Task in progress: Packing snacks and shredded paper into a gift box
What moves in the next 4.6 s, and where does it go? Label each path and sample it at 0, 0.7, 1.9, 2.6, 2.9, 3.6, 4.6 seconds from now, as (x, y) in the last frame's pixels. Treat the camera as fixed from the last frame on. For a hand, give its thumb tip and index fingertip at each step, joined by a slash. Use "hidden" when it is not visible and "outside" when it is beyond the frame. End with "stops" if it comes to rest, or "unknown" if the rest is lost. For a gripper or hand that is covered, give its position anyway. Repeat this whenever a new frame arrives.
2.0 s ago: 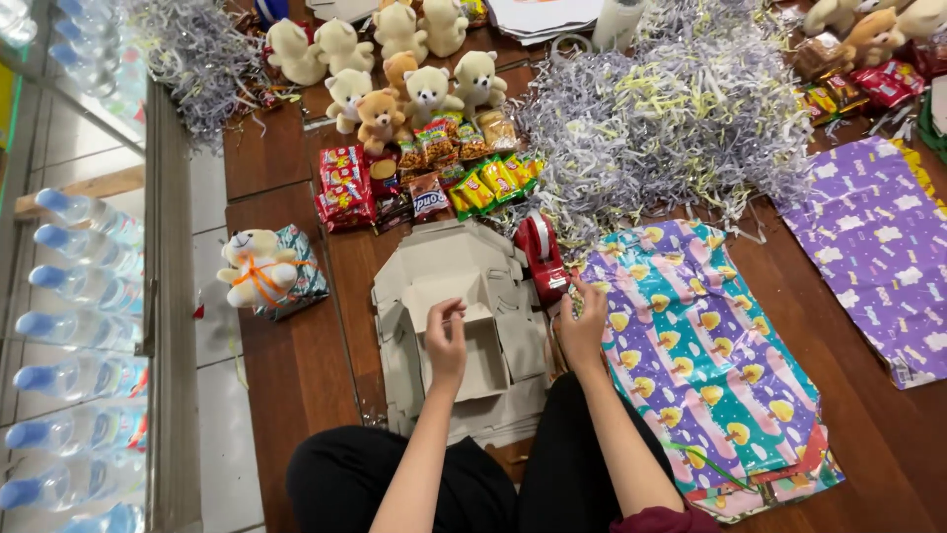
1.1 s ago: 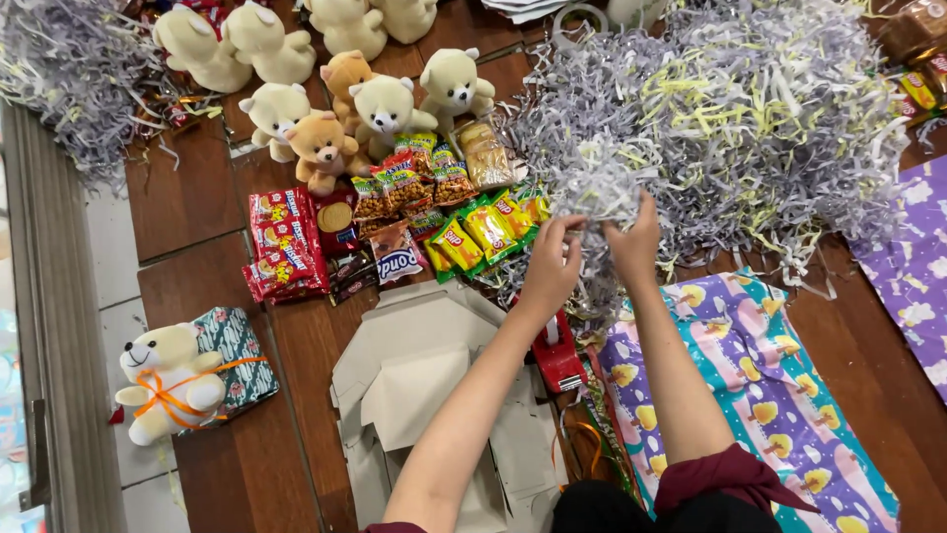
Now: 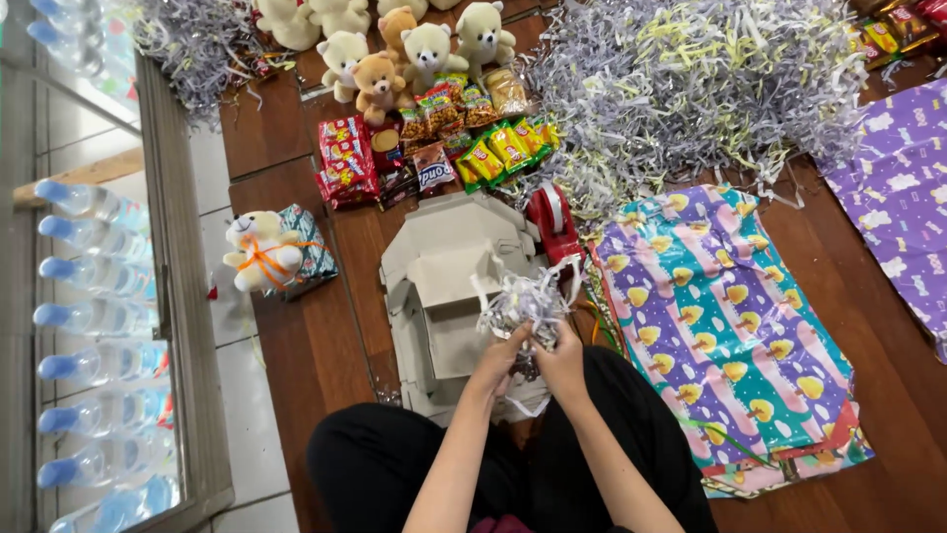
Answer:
clump of shredded paper: (524, 305) (458, 320) (483, 336) (483, 347) (482, 338) (466, 349) (487, 338)
left hand: (538, 317)/(522, 322) (494, 355)/(462, 327) (449, 388)/(443, 356) stops
right hand: (526, 337)/(538, 323) (556, 347)/(559, 329) (450, 373)/(448, 357) (492, 409)/(484, 402) (477, 386)/(457, 359) (463, 320)/(447, 297) (479, 374)/(473, 357)

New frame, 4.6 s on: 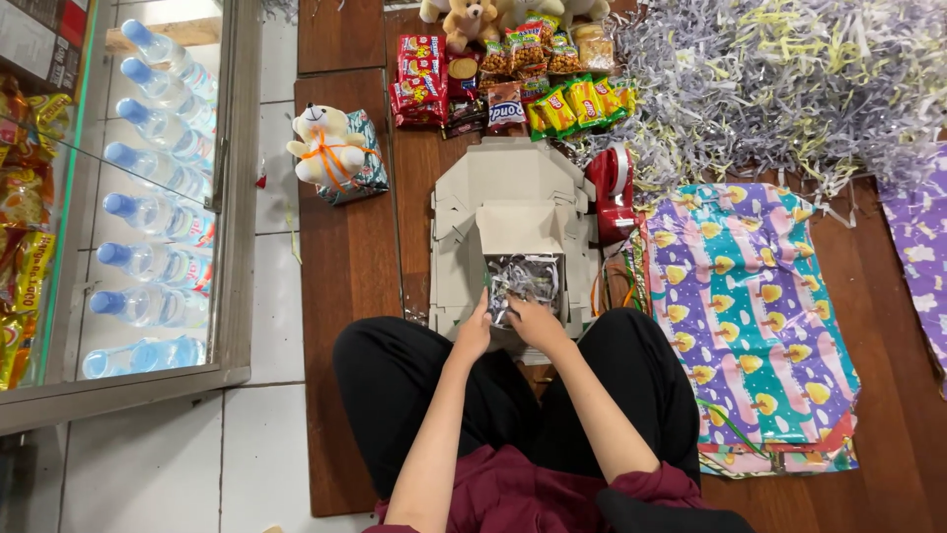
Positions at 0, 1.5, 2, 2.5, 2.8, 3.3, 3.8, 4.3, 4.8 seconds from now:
brown Rondo snack packet: (505, 107) (505, 107) (505, 107) (505, 107) (505, 107) (505, 107) (509, 106) (544, 122) (523, 267)
left hand: (489, 314)/(488, 286) (487, 332)/(477, 300) (482, 331)/(480, 300) (484, 327)/(479, 295) (476, 314)/(467, 293) (433, 187)/(438, 171) (498, 140)/(490, 115) (516, 148)/(532, 142) (516, 280)/(516, 253)
right hand: (508, 313)/(504, 297) (569, 300)/(578, 282) (555, 297)/(567, 279) (554, 295)/(570, 280) (578, 294)/(585, 277) (557, 173)/(539, 158) (517, 133)/(526, 109) (551, 119)/(576, 103) (523, 266)/(523, 237)

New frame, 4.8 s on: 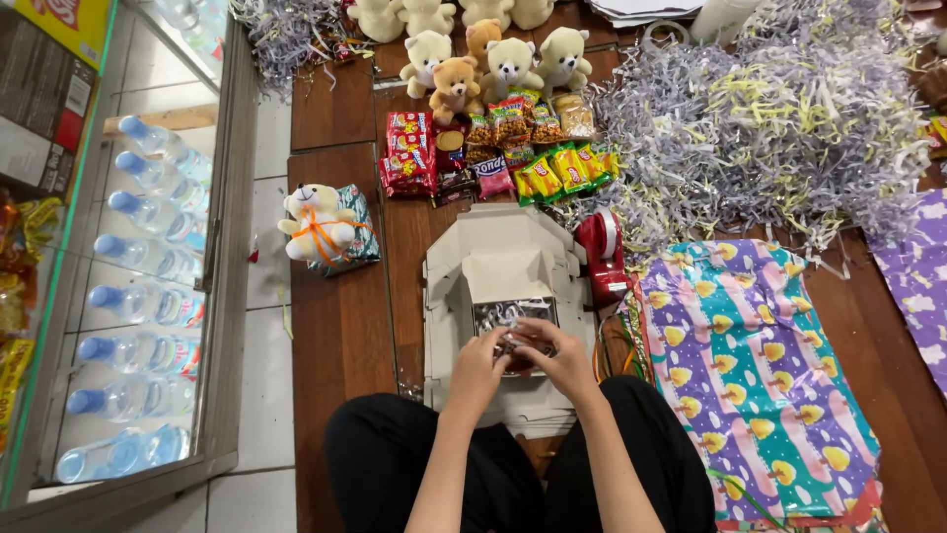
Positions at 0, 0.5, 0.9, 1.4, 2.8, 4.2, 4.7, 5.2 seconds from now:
brown Rondo snack packet: (515, 348) (493, 331) (498, 329) (490, 310) stops
red Biskuat packet: (408, 170) (408, 170) (408, 170) (408, 170) (408, 170) (431, 176) (501, 313) (492, 338)
left hand: (509, 359)/(507, 332) (491, 339)/(474, 320) (488, 335)/(473, 319) (493, 332)/(471, 321) (428, 283)/(431, 272) (377, 201)/(384, 197) (454, 322)/(450, 313) (461, 361)/(460, 347)
right hand: (514, 348)/(512, 319) (572, 364)/(565, 347) (554, 376)/(542, 360) (568, 376)/(567, 356) (555, 304)/(549, 289) (456, 173)/(453, 163) (527, 289)/(516, 292) (509, 332)/(493, 319)

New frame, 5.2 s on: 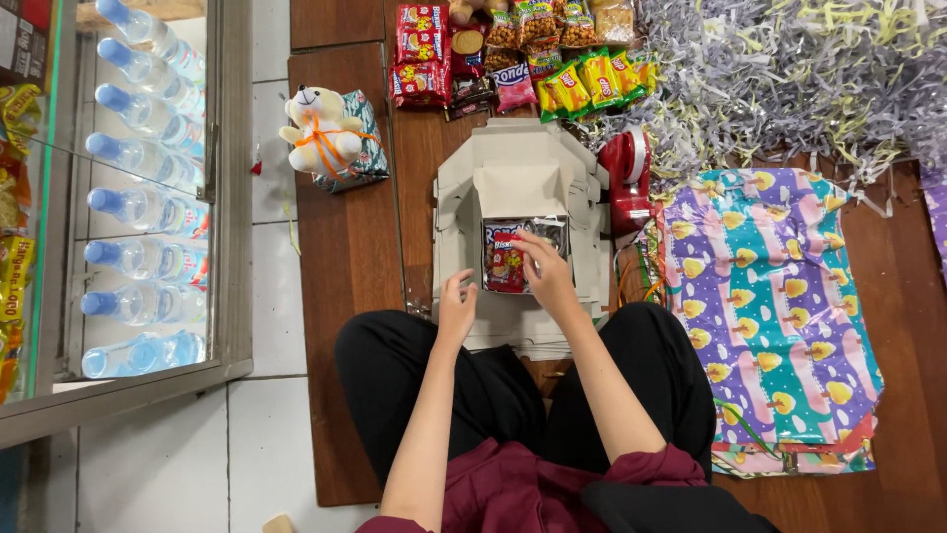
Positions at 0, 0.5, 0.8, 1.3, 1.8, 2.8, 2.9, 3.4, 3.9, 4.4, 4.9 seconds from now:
orange peanut snack packet: (537, 24) (537, 24) (537, 24) (537, 24) (535, 23) (535, 245) (539, 239) (549, 236) stops
left hand: (473, 283)/(472, 270) (471, 275)/(460, 255) (476, 225)/(473, 204) (498, 118)/(502, 97) (527, 51)/(516, 18) (524, 290)/(522, 253) (529, 281)/(525, 244) (535, 283)/(546, 255) (539, 282)/(541, 259) (502, 275)/(514, 260) (486, 304)/(500, 282)
right hand: (524, 256)/(508, 242) (548, 252)/(530, 237) (594, 199)/(578, 176) (573, 91)/(564, 64) (543, 48)/(561, 14) (546, 287)/(546, 264) (548, 279)/(551, 261) (572, 268)/(563, 249) (579, 272)/(569, 256) (575, 273)/(564, 259) (563, 278)/(549, 256)

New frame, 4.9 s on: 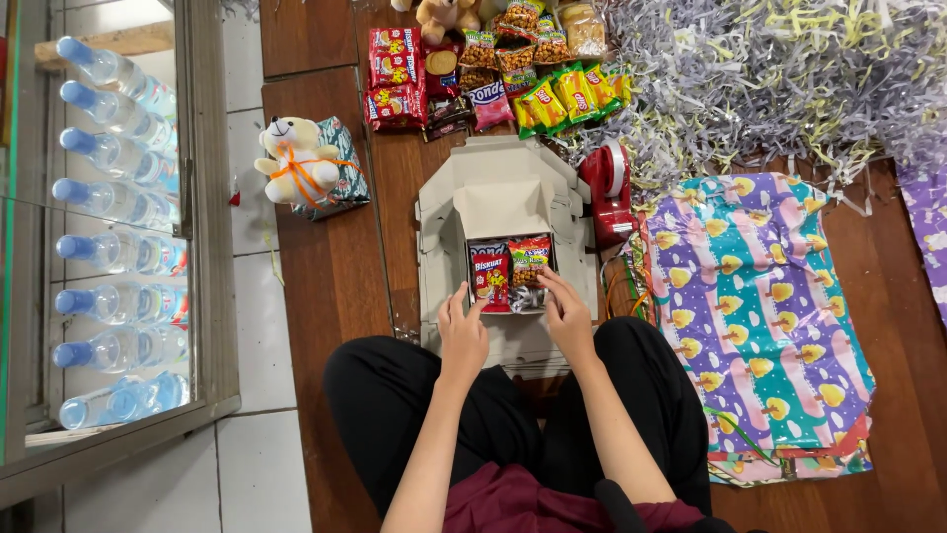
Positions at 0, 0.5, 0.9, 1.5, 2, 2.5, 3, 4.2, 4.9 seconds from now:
yellow-green Siip packet: (545, 105) (545, 105) (545, 105) (548, 105) (556, 132) (535, 270) (536, 275) (529, 280) (527, 297)
left hand: (475, 328)/(487, 305) (494, 253)/(513, 241) (534, 175)/(546, 154) (551, 128)/(554, 106) (560, 136)/(542, 135) (535, 275)/(520, 266) (524, 296)/(516, 279) (478, 308)/(475, 294) (480, 311)/(474, 295)
right hand: (551, 299)/(536, 277) (582, 233)/(570, 216) (578, 136)/(580, 114) (578, 120)/(602, 90) (548, 166)/(581, 124) (572, 282)/(593, 245) (560, 338)/(538, 302) (523, 294)/(534, 266) (543, 322)/(519, 304)

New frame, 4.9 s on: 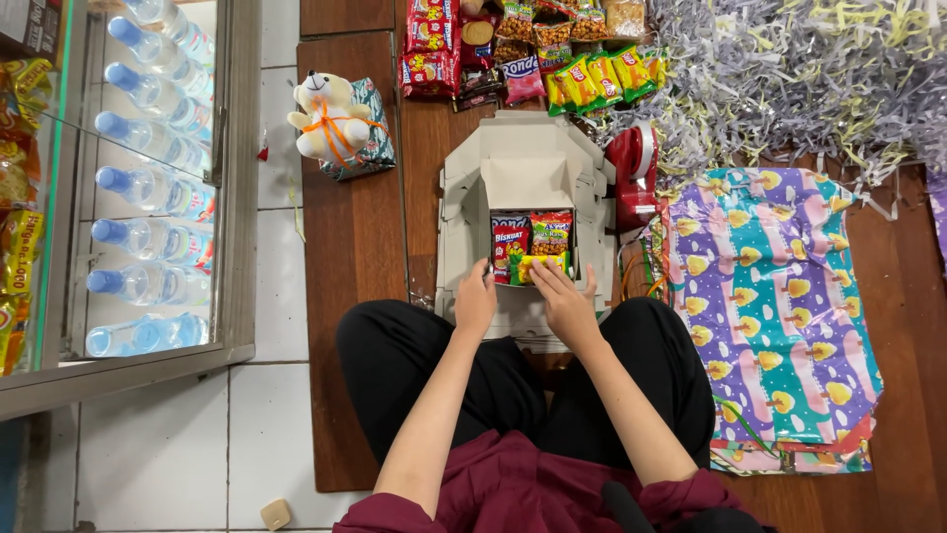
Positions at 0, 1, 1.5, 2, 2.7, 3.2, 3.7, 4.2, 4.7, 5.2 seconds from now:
small dark chocolate bar: hidden (478, 95) (478, 95) (478, 95) (478, 95) (476, 101) (476, 98) (516, 74) (505, 102) (517, 111)
left hand: (491, 277)/(487, 261) (498, 292)/(487, 248) (457, 244)/(458, 216) (468, 127)/(472, 103) (471, 128)/(473, 107) (465, 133)/(466, 112) (451, 132)/(459, 112) (445, 212)/(455, 191) (467, 130)/(433, 106) (469, 99)/(472, 90)
right hand: (553, 292)/(530, 272) (563, 265)/(577, 248) (587, 240)/(580, 220) (510, 116)/(501, 99) (499, 100)/(497, 103) (502, 95)/(499, 99) (502, 99)/(500, 89) (527, 82)/(529, 77) (528, 105)/(532, 97) (540, 110)/(542, 104)

